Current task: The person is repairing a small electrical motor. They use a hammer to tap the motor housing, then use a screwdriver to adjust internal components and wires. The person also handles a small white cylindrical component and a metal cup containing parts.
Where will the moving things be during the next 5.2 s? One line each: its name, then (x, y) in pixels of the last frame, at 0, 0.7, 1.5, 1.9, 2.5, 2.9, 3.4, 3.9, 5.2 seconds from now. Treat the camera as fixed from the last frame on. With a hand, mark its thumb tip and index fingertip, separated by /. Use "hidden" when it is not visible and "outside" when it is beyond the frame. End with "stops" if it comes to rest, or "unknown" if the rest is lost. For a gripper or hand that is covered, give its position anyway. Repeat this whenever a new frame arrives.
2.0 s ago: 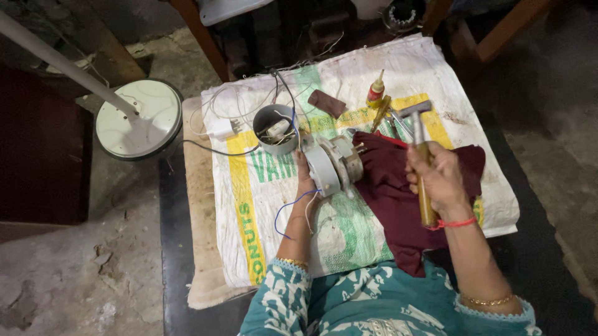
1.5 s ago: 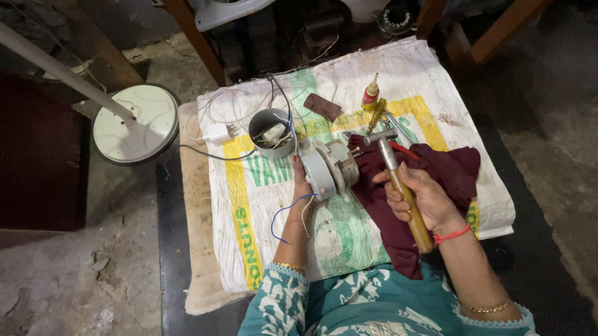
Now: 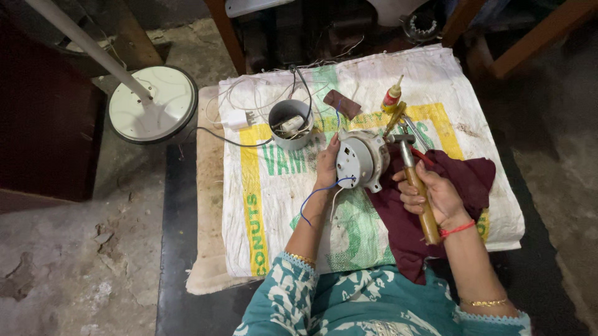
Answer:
wooden-handled hammer: (417, 188) (424, 173) stops
left hand: (335, 142)/(342, 135) (329, 145)/(335, 136) (328, 144)/(335, 136) (348, 191)/(333, 145) (385, 186)/(337, 139) (391, 188)/(337, 141) (382, 178)/(335, 144) (384, 185)/(344, 145) (383, 179)/(342, 136)
right hand: (421, 164)/(398, 179) (413, 173)/(424, 163) (389, 152)/(386, 138) (386, 153)/(386, 137) (384, 153)/(388, 135) (387, 155)/(392, 135) (384, 153)/(388, 136) (399, 148)/(392, 136) (390, 140)/(385, 146)

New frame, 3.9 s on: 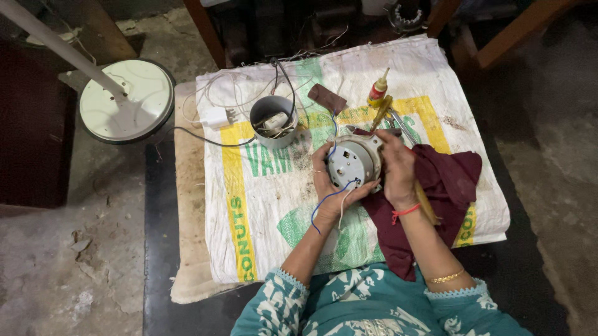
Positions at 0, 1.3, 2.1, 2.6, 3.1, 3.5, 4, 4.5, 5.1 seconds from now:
wooden-handled hammer: (416, 186) (416, 186) (416, 186) (416, 186) hidden hidden hidden (421, 164) (422, 195)
left hand: (373, 185)/(331, 144) (372, 178)/(329, 136) (369, 178)/(334, 141) (378, 181)/(336, 139) (379, 180)/(333, 143) (378, 180)/(323, 130) (380, 177)/(327, 140) (375, 179)/(328, 147) (374, 182)/(326, 149)
right hand: (387, 146)/(380, 133) (378, 136)/(373, 143) (373, 147)/(364, 139) (379, 150)/(363, 136) (376, 147)/(372, 139) (375, 146)/(374, 145) (372, 145)/(371, 143) (396, 167)/(412, 150) (396, 185)/(411, 170)

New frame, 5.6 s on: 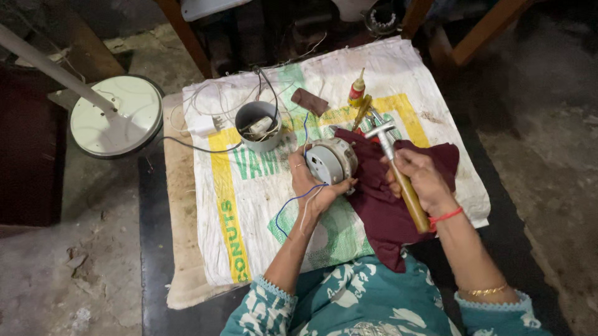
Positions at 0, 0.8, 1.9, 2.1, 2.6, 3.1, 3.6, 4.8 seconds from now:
wooden-handled hammer: (401, 177) (398, 162) hidden hidden hidden hidden hidden (395, 155)
left hand: (353, 181)/(307, 149) (353, 180)/(308, 147) (345, 183)/(302, 139) (345, 183)/(303, 138) (343, 181)/(304, 139) (341, 178)/(300, 137) (341, 179)/(302, 139) (286, 167)/(297, 143)
right hand: (397, 157)/(386, 163) (383, 155)/(396, 159) (350, 134)/(346, 140) (351, 141)/(348, 139) (355, 140)/(351, 140) (354, 140)/(352, 137) (355, 138)/(358, 145) (329, 167)/(351, 138)

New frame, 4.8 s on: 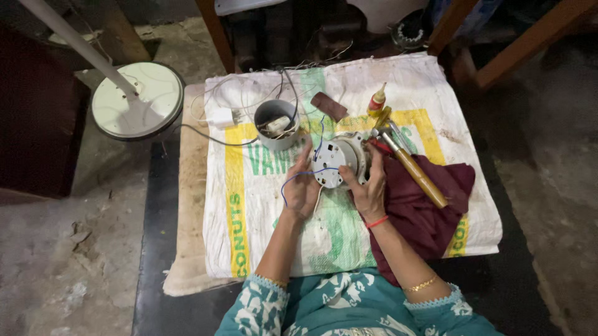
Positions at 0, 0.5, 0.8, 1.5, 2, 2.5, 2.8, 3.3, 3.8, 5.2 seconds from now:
left hand: (301, 164)/(313, 143) (316, 161)/(322, 147) (318, 162)/(324, 150) (334, 189)/(320, 140) (337, 185)/(325, 152) (336, 187)/(324, 145) (338, 190)/(320, 142) (334, 186)/(330, 157) (338, 186)/(328, 153) (330, 197)/(326, 145)
right hand: (343, 168)/(367, 142) (331, 180)/(373, 140) (336, 184)/(369, 140) (362, 179)/(359, 136) (358, 182)/(357, 136) (359, 182)/(360, 135) (358, 181)/(358, 138) (354, 181)/(353, 140) (353, 183)/(351, 143) (386, 139)/(369, 126)

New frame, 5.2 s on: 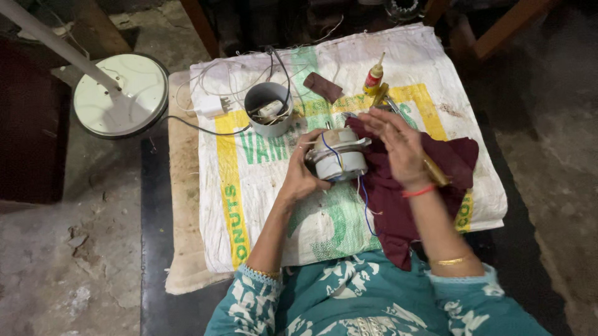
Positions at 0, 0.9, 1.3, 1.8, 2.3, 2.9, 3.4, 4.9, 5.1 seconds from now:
left hand: (332, 186)/(325, 132) (304, 153)/(320, 136) (310, 157)/(318, 136) (320, 148)/(317, 135) (325, 147)/(320, 135) (319, 148)/(318, 136) (317, 156)/(321, 136) (314, 148)/(320, 139) (314, 148)/(323, 140)
right hand: (390, 124)/(371, 110) (396, 137)/(357, 130) (395, 133)/(355, 131) (392, 134)/(354, 130) (393, 131)/(355, 131) (388, 132)/(355, 130) (388, 132)/(355, 134) (350, 132)/(344, 130) (364, 137)/(350, 128)

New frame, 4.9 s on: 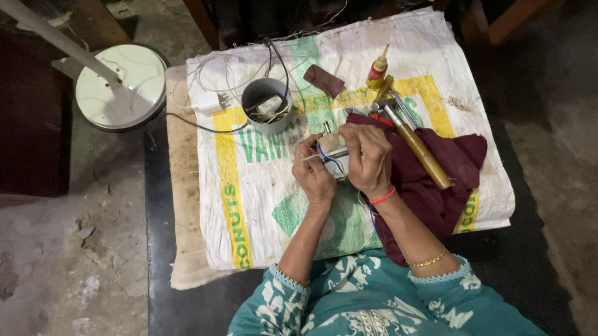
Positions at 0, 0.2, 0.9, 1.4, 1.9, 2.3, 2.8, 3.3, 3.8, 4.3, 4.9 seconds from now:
grey electric motor with wires: (336, 155) (343, 159) (344, 160) (341, 157) (332, 163) (324, 161) (337, 169) (335, 166) (331, 165) (328, 165) (324, 161)
left hand: (311, 151)/(319, 140) (312, 150)/(322, 140) (312, 151)/(322, 142) (302, 119)/(331, 128) (339, 93)/(356, 115) (298, 117)/(304, 115) (362, 202)/(307, 172) (327, 184)/(305, 144) (335, 180)/(304, 143) (330, 184)/(310, 145) (334, 180)/(307, 142)
right hand: (348, 134)/(343, 131) (364, 138)/(349, 128) (355, 197)/(351, 134) (359, 177)/(367, 141) (321, 228)/(354, 187) (395, 143)/(384, 137) (363, 110)/(327, 138) (380, 132)/(341, 135) (359, 145)/(333, 131) (352, 140)/(331, 134) (336, 147)/(323, 131)

